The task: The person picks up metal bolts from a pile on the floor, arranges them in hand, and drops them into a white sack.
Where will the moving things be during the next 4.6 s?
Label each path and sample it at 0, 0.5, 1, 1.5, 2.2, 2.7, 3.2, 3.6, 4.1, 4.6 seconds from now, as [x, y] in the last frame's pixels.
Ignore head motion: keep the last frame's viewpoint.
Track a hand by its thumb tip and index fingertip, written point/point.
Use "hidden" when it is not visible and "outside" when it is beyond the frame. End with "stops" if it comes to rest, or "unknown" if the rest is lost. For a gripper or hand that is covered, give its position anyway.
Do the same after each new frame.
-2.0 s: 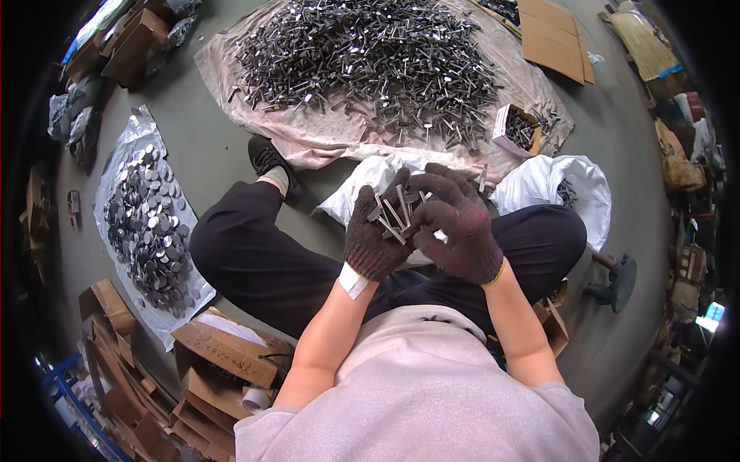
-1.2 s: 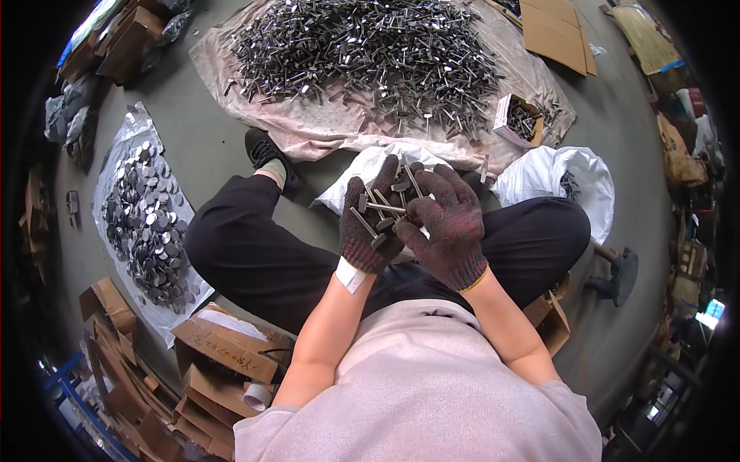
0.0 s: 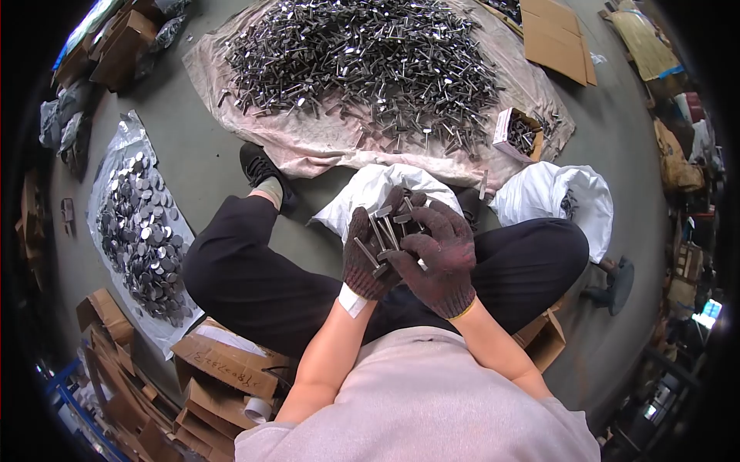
handful of metal T-bolts: [386, 237] [391, 221] [387, 218] [382, 212] [385, 200] [385, 155] [444, 177] [456, 193] [440, 198] [448, 196]
left hand: [355, 206]/[401, 189] [360, 195]/[396, 174] [359, 194]/[392, 172] [355, 191]/[385, 169] [355, 181]/[381, 161] [360, 154]/[380, 133] [393, 177]/[386, 134] [345, 184]/[356, 175] [445, 219]/[418, 172] [350, 170]/[338, 157]
right hand: [405, 248]/[415, 240] [436, 221]/[442, 207] [432, 217]/[431, 204] [440, 202]/[440, 186] [407, 205]/[412, 172] [388, 158]/[401, 137] [496, 163]/[451, 134] [511, 179]/[458, 158] [495, 175]/[433, 160] [497, 171]/[439, 159]

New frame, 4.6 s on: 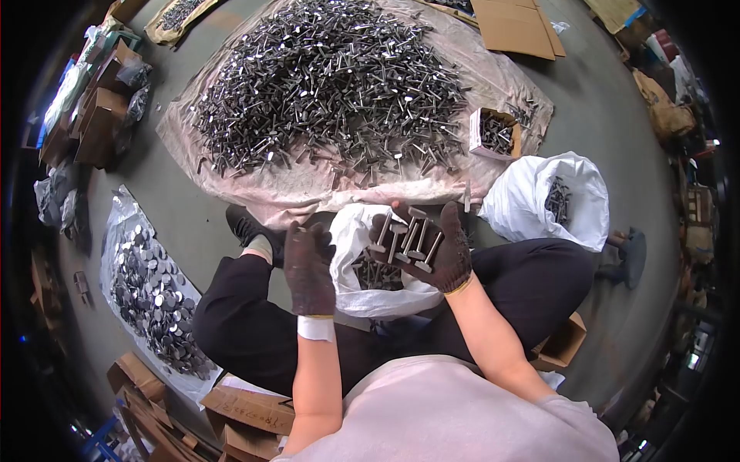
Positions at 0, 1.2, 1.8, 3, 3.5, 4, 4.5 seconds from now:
left hand: [308, 236]/[301, 218] [338, 187]/[345, 177] [314, 254]/[324, 249] [314, 222]/[327, 224] [329, 211]/[340, 220] [307, 138]/[312, 135] [396, 112]/[386, 90]
right hand: [455, 202]/[392, 203] [421, 176]/[423, 169] [474, 149]/[470, 145] [474, 164]/[476, 157] [474, 172]/[474, 163] [496, 154]/[490, 152] [509, 155]/[504, 142]

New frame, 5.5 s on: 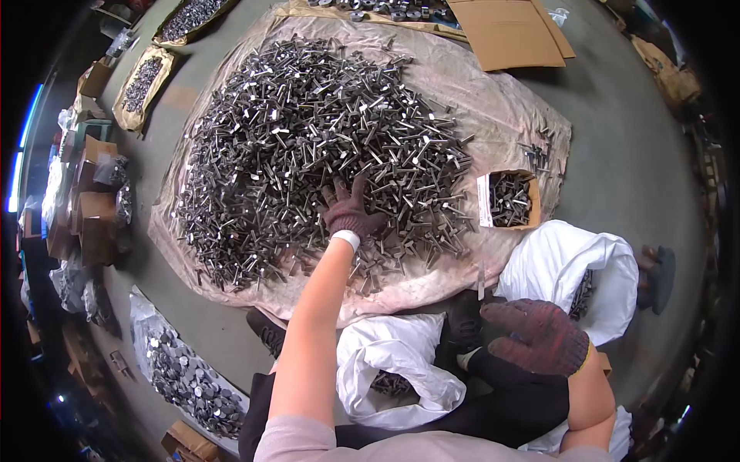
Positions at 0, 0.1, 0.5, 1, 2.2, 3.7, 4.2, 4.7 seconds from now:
handful of metal T-bolts: hidden hidden hidden hidden [321, 258] outside stops
left hand: [383, 215]/[362, 170] [384, 211]/[357, 173] [397, 245]/[378, 215] [378, 241]/[373, 220] [292, 255]/[313, 229] [325, 460]/[350, 444] [328, 461]/[354, 444] outside/[363, 445]
right hand: [494, 351]/[490, 309] [493, 350]/[489, 308] [488, 355]/[482, 315] [497, 348]/[492, 312] [490, 345]/[492, 311] [403, 445]/[391, 441] outside outside/[398, 459]

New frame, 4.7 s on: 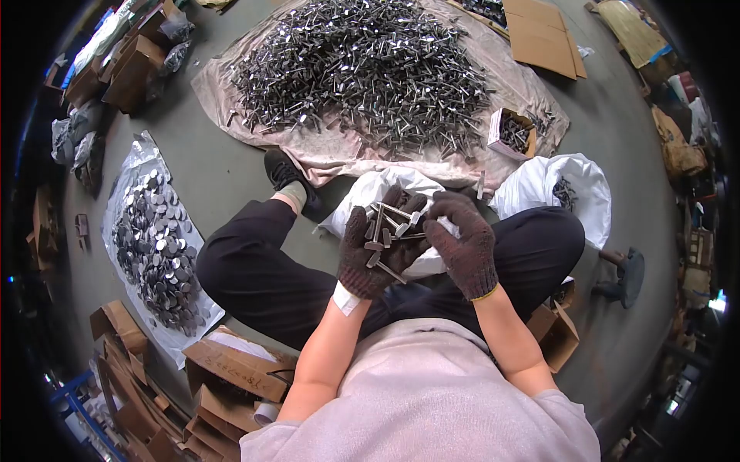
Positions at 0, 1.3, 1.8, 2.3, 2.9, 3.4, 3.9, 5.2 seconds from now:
handful of metal T-bolts: [390, 232] [390, 252] [389, 245] [387, 223] [381, 194] [421, 185] [434, 200] hidden
left hand: [354, 206]/[399, 187] [370, 223]/[408, 214] [367, 215]/[401, 202] [361, 203]/[402, 188] [366, 184]/[400, 174] [361, 166]/[360, 150] [318, 193]/[333, 191] [379, 125]/[373, 122]
right hand: [428, 226]/[432, 211] [403, 240]/[396, 221] [406, 230]/[400, 215] [416, 233]/[410, 217] [389, 179]/[406, 166] [455, 162]/[414, 146] [471, 175]/[432, 165] [489, 148]/[485, 132]

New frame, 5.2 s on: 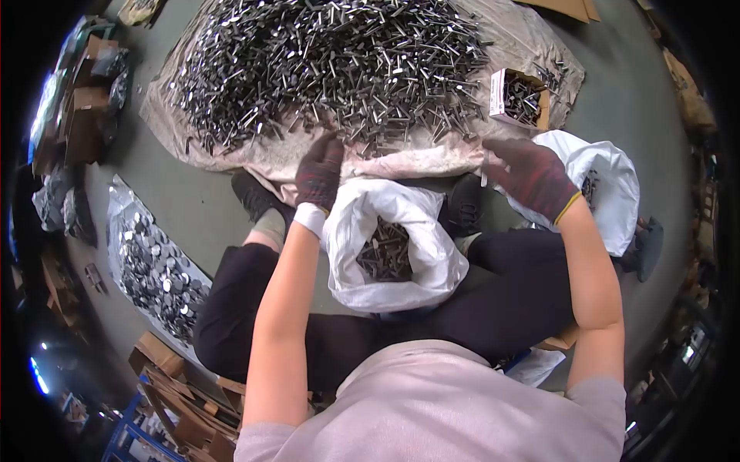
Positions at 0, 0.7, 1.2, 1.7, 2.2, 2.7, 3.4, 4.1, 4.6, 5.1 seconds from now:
handful of metal T-bolts: hidden hidden hidden [353, 109] [354, 103] [343, 106] [353, 218] [350, 272] [354, 288] [357, 287]
left hand: [339, 142]/[333, 133] [399, 131]/[404, 104] [387, 127]/[396, 111] [330, 92]/[354, 89] [326, 83]/[346, 73] [297, 90]/[341, 62] [272, 207]/[326, 148] [300, 243]/[340, 202] [315, 256]/[349, 220] [309, 261]/[334, 230]
right hand: [493, 164]/[486, 140] [496, 190]/[491, 158] [497, 193]/[489, 154] [492, 194]/[487, 163] [493, 188]/[490, 157] [477, 197]/[478, 168] [395, 239]/[397, 213] [365, 323]/[358, 326] [385, 307]/[386, 296] [412, 303]/[416, 302]

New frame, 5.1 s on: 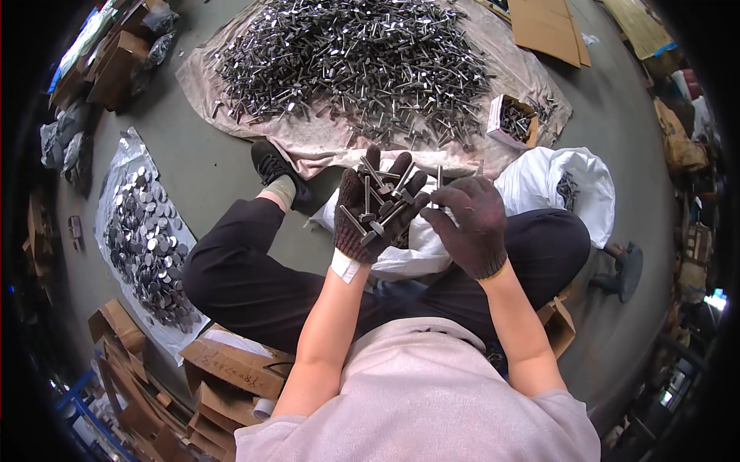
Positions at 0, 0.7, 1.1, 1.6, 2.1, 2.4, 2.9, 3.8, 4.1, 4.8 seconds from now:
handful of metal T-bolts: [379, 203] [384, 146] [398, 154] [406, 179] [408, 213] [401, 207] [394, 196] [389, 197] stops
left hand: [344, 170]/[372, 147] [355, 112]/[380, 92] [371, 117]/[406, 108] [382, 135]/[424, 133] [384, 184]/[421, 178] [379, 171]/[418, 169] [370, 167]/[409, 149] [361, 168]/[399, 149] [362, 166]/[399, 147] [359, 167]/[394, 145]
right hand: [431, 211]/[439, 198] [429, 152]/[432, 139] [431, 145]/[431, 132] [436, 133]/[437, 117] [412, 172]/[410, 174] [426, 182]/[417, 158] [422, 208]/[424, 199] [421, 200]/[424, 189] [449, 193]/[452, 179] [452, 186]/[455, 172]

